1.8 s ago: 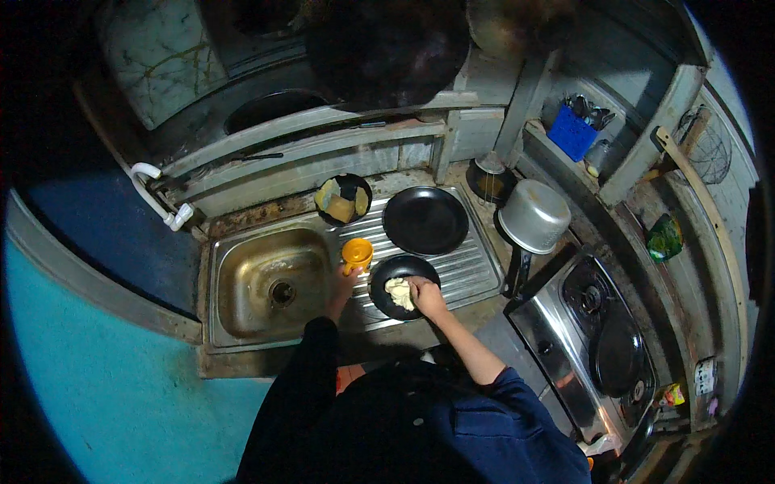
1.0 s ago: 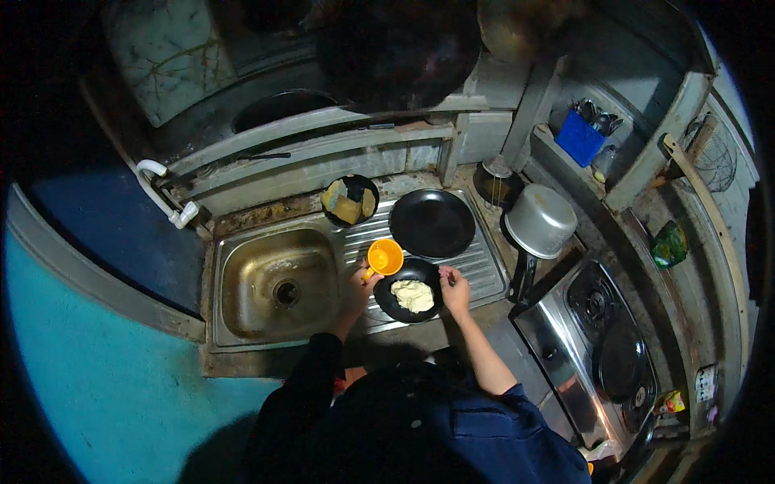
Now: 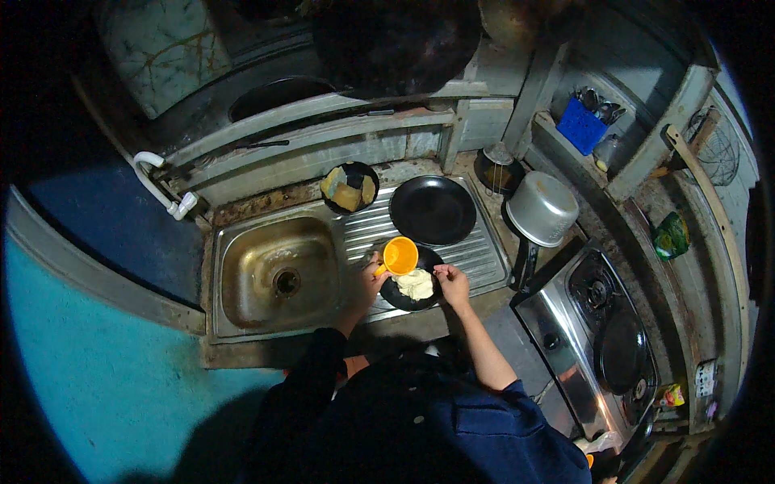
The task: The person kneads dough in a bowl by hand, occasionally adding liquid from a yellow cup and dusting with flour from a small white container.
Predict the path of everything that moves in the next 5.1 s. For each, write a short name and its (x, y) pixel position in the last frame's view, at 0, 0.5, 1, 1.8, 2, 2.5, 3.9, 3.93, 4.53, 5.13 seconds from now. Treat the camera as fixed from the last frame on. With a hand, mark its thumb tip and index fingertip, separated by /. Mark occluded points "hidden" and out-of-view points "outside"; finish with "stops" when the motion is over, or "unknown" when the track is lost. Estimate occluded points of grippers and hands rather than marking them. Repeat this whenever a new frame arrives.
yellow plastic cup: (400, 255) (393, 250) (387, 250) (359, 245) (358, 246) (365, 242) stops
left hand: (390, 273)/(381, 258) (388, 271)/(383, 261) (384, 271)/(377, 263) (363, 262)/(358, 265) (362, 262)/(358, 266) (370, 259)/(362, 266) (405, 294)/(386, 279) stops
right hand: (442, 272)/(438, 269) (433, 269)/(433, 267) (396, 288)/(406, 270) (421, 284)/(417, 278) (421, 295)/(420, 293) (398, 279)/(397, 269) (414, 284)/(432, 266) (413, 283)/(428, 265) (423, 283)/(424, 279) (409, 271)/(420, 254)

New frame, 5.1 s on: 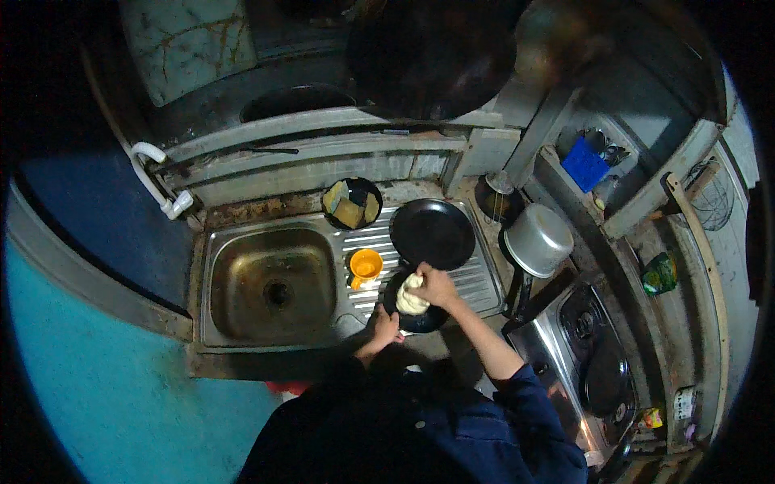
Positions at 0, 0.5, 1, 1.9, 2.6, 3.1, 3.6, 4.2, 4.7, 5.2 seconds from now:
lump of pale dough: (412, 296) (401, 308) (407, 298) (416, 314) (416, 305) (412, 308) (404, 313) (409, 298) (418, 305) (405, 318)
right hand: (408, 294)/(419, 278) (404, 321)/(402, 290) (400, 288)/(412, 284) (407, 304)/(418, 293) (397, 283)/(405, 288) (411, 300)/(433, 292) (400, 305)/(410, 291) (408, 286)/(427, 284) (418, 311)/(431, 287) (400, 298)/(414, 289)

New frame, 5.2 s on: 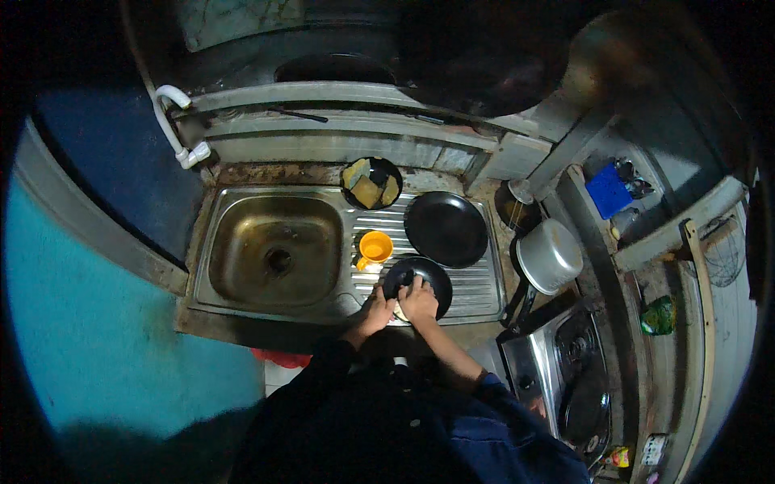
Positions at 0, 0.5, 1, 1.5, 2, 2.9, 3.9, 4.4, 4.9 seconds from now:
lump of pale dough: (403, 309) (405, 296) (407, 307) (398, 293) stops
left hand: (392, 301)/(379, 290) (391, 301)/(374, 286) (387, 299)/(374, 283) (390, 296)/(377, 281) (395, 293)/(376, 281) (390, 299)/(377, 285) (393, 301)/(379, 268) stops
right hand: (402, 287)/(417, 281) (408, 271)/(416, 276) (411, 305)/(417, 298) (403, 291)/(410, 287) (396, 278)/(408, 275) (412, 282)/(412, 283) (410, 301)/(412, 300) (405, 301)/(409, 292) (401, 278)/(414, 279)

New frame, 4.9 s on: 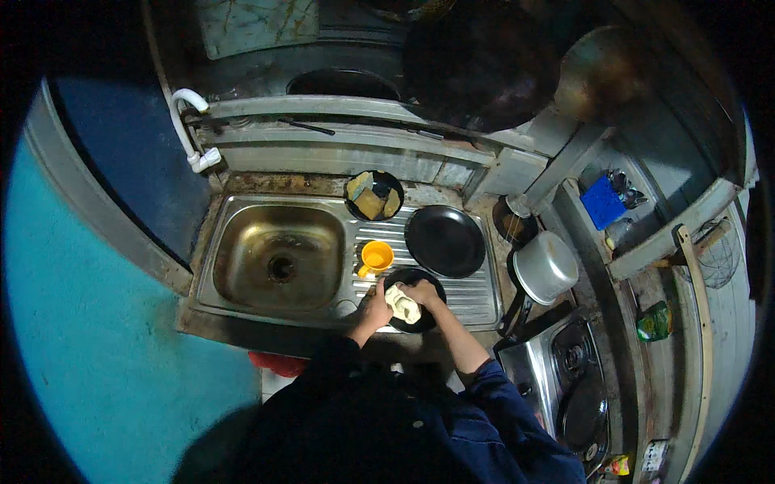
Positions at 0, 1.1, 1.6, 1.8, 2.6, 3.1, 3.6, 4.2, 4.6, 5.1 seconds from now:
left hand: (389, 304)/(382, 274) (385, 307)/(379, 278) (388, 305)/(378, 277) (388, 305)/(378, 278) (389, 311)/(373, 283) (386, 307)/(377, 279) (386, 305)/(377, 279) (401, 315)/(381, 276) (390, 297)/(398, 284) (402, 303)/(402, 301)
right hand: (402, 287)/(415, 289) (413, 285)/(415, 288) (394, 285)/(402, 279) (393, 298)/(400, 288) (407, 323)/(408, 319) (400, 311)/(401, 307) (397, 315)/(420, 297) (426, 304)/(432, 284) (410, 303)/(406, 295) (408, 310)/(412, 306)

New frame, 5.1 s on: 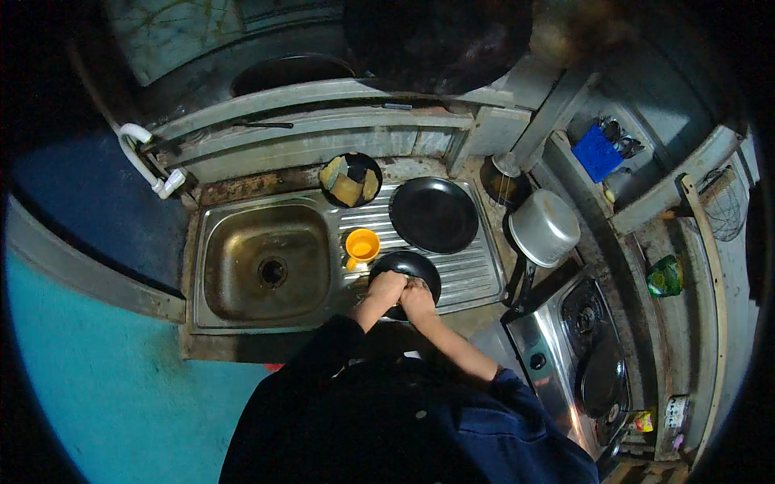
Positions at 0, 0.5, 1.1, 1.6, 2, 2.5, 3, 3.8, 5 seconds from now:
left hand: (397, 289)/(397, 287) (398, 292)/(394, 280) (391, 309)/(393, 292) (396, 296)/(396, 287) (387, 267)/(387, 265) (337, 258)/(339, 259) (394, 300)/(388, 286) (384, 293)/(384, 292) (396, 300)/(393, 288)
right hand: (405, 295)/(408, 290) (408, 278)/(424, 278) (403, 286)/(405, 282) (400, 262)/(402, 261) (392, 273)/(396, 267) (345, 315)/(346, 307) (395, 280)/(414, 265) (397, 296)/(408, 290) (398, 289)/(400, 275)

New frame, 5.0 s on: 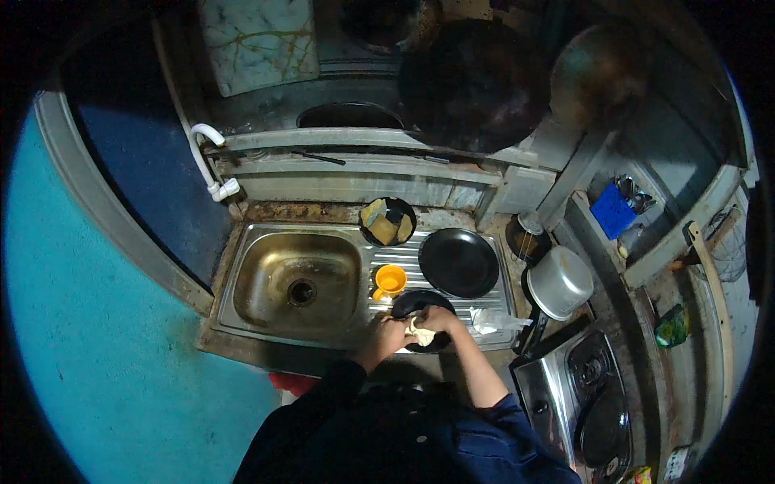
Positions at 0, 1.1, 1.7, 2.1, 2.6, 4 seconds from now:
left hand: (412, 334)/(410, 323) (404, 335)/(401, 330) (406, 335)/(404, 328) (406, 337)/(407, 324) (405, 337)/(407, 322) (363, 337)/(363, 331)
right hand: (415, 325)/(419, 313) (411, 303)/(418, 314) (412, 310)/(421, 310) (417, 310)/(424, 311) (415, 310)/(422, 313) (417, 329)/(422, 307)

